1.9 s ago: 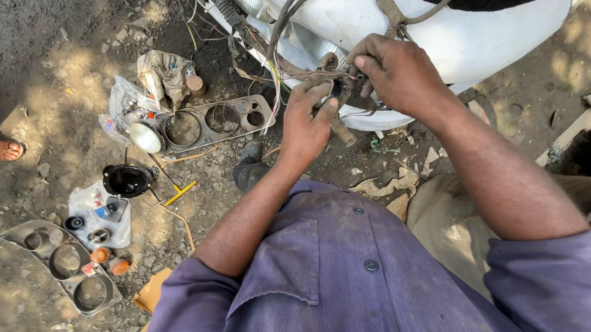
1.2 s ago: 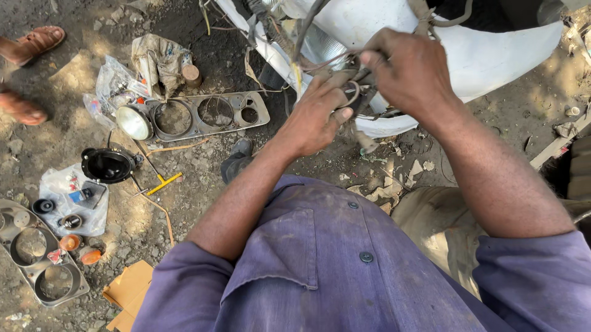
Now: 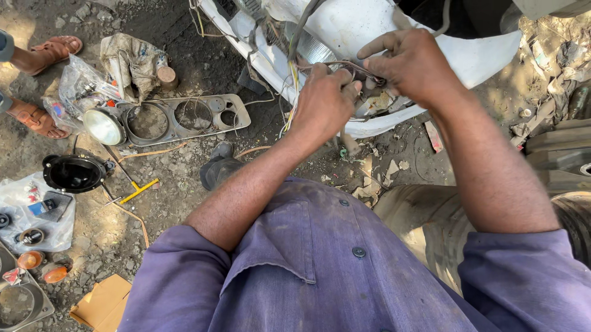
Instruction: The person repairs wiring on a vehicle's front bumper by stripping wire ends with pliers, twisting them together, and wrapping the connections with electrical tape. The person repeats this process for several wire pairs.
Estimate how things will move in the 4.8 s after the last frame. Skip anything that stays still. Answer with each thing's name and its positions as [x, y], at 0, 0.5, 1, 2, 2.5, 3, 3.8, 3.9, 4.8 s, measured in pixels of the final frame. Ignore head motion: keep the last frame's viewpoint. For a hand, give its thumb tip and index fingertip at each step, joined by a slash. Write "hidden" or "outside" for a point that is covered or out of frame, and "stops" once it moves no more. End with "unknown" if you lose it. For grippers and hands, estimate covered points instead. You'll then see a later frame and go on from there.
roll of black electrical tape: [361, 85] [366, 80] [380, 79] [361, 104] [361, 101] [368, 83] [359, 79] [358, 81] [340, 95]
dusty wiring harness: [369, 76] [375, 72] [394, 72] [345, 93] [341, 89] [348, 66] [337, 65] [337, 65] [324, 81]
bunch of small white plastic strips: hidden hidden hidden hidden hidden hidden [198, 174] [193, 169] [236, 167]
left hand: [356, 88]/[348, 83] [359, 97]/[357, 88] [379, 101]/[377, 87] [198, 64]/[154, 35] unknown
right hand: [365, 62]/[365, 57] [380, 58]/[387, 59] [411, 62]/[413, 63] [384, 88]/[391, 92] [382, 86]/[388, 87] [394, 76]/[387, 74] [386, 74]/[377, 73] [386, 75]/[377, 73] [366, 76]/[367, 79]

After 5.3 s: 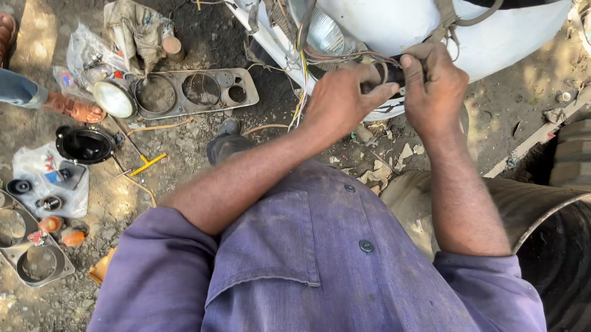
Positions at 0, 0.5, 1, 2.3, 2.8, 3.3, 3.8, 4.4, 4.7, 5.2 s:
roll of black electrical tape: [384, 74] [378, 75] [355, 61] [349, 52] [378, 18] [379, 16] [381, 15] [338, 49] [344, 54] [358, 14]
dusty wiring harness: [379, 61] [383, 57] [370, 41] [364, 40] [363, 60] [391, 61] [371, 43] [347, 61] [342, 42] [346, 56]
bunch of small white plastic strips: [278, 163] [289, 167] stops
left hand: [393, 95]/[372, 91] [383, 63]/[389, 49] [359, 40]/[359, 30] [364, 75]/[357, 67] [387, 40]/[363, 5] [395, 40]/[400, 12] [369, 60]/[368, 45] [346, 61]/[334, 55] [346, 59]/[334, 67] [356, 18]/[338, 25]
right hand: [408, 53]/[412, 55] [401, 53]/[406, 52] [380, 51]/[384, 47] [380, 46]/[379, 38] [374, 51]/[379, 46] [401, 45]/[415, 23] [390, 31]/[404, 11] [357, 43]/[352, 21] [358, 47]/[351, 36] [352, 54]/[360, 49]

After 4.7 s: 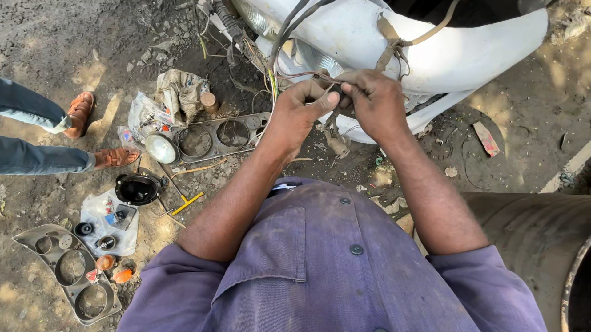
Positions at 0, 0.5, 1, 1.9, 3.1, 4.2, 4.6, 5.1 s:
roll of black electrical tape: [334, 94] [341, 63] [341, 68] [335, 66] [348, 88] [335, 68] [333, 68] [336, 75]
dusty wiring harness: [332, 85] [336, 96] [341, 93] [336, 89] [337, 111] [331, 95] [335, 95] [340, 92]
left hand: [336, 98]/[328, 106] [340, 67]/[326, 73] [335, 94]/[327, 71] [326, 85]/[328, 70] [335, 73]/[333, 74] [322, 83]/[315, 74] [329, 87]/[323, 67] [341, 82]/[335, 87]
right hand: [346, 87]/[339, 80] [341, 93]/[347, 89] [348, 78]/[349, 87] [332, 79]/[337, 51] [343, 109]/[350, 68] [331, 90]/[336, 49] [339, 69]/[345, 48] [342, 86]/[344, 62]

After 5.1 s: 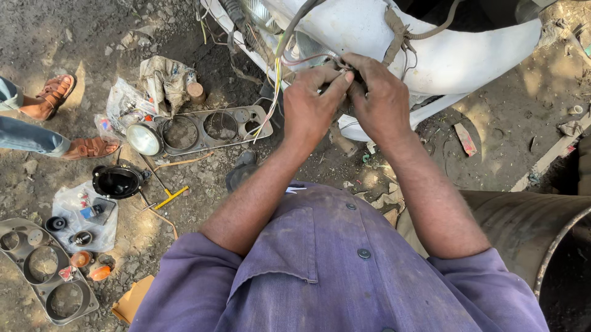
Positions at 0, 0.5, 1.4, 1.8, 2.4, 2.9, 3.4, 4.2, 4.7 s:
roll of black electrical tape: [340, 70] [362, 92] [376, 75] [370, 73] [361, 71] [354, 69] [346, 70] [378, 77] [356, 58]
left hand: [345, 77]/[338, 82] [350, 78]/[349, 71] [344, 102]/[343, 95] [345, 81]/[351, 56] [359, 64]/[357, 49] [358, 54]/[363, 45] [359, 56]/[349, 61] [360, 93]/[343, 84] [336, 94]/[340, 76]
right hand: [345, 82]/[348, 57] [362, 80]/[378, 67] [373, 62]/[379, 54] [357, 97]/[364, 51] [348, 86]/[370, 43] [355, 77]/[387, 22] [354, 82]/[375, 39] [373, 63]/[380, 55] [358, 80]/[367, 58]

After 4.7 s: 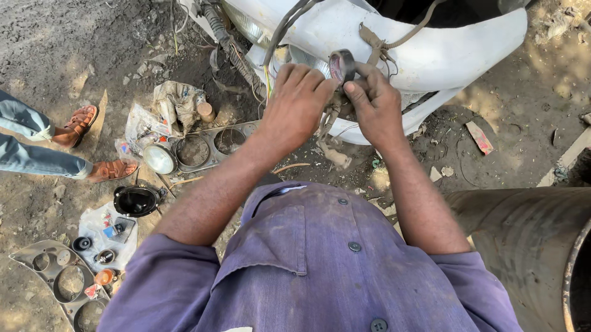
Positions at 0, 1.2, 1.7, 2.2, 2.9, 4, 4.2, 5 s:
roll of black electrical tape: [342, 67] [318, 97] [329, 75] [326, 63] [318, 72] stops
dusty wiring harness: [334, 100] [330, 93] [329, 108] [323, 96] [322, 97] [322, 99] [320, 95] [317, 103]
left hand: [325, 101]/[327, 84] [333, 116]/[319, 103] [325, 96]/[312, 93] [317, 103]/[310, 69] [314, 96]/[309, 74] [324, 98]/[319, 79] [318, 96]/[311, 89] [319, 80]/[313, 79]
right hand: [345, 88]/[352, 67] [333, 91]/[331, 84] [329, 94]/[331, 97] [339, 74]/[335, 92] [335, 70]/[333, 92] [329, 85]/[332, 95] [324, 94]/[331, 90] [320, 97]/[327, 96]

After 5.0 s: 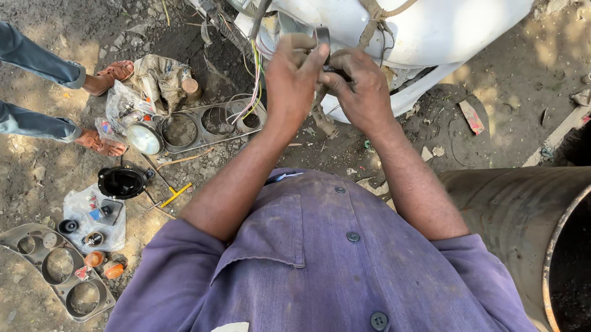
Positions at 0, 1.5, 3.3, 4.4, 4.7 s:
roll of black electrical tape: [322, 42] [323, 101] [435, 147] hidden hidden
dusty wiring harness: [323, 78] [328, 89] [381, 119] [339, 88] [351, 90]
left hand: [327, 51]/[319, 50] [338, 111]/[317, 88] outside [323, 94]/[324, 84] [359, 89]/[350, 63]
right hand: [327, 71]/[335, 70] [337, 82]/[339, 77] [425, 140]/[438, 132] [417, 112]/[421, 109] [403, 118]/[407, 106]

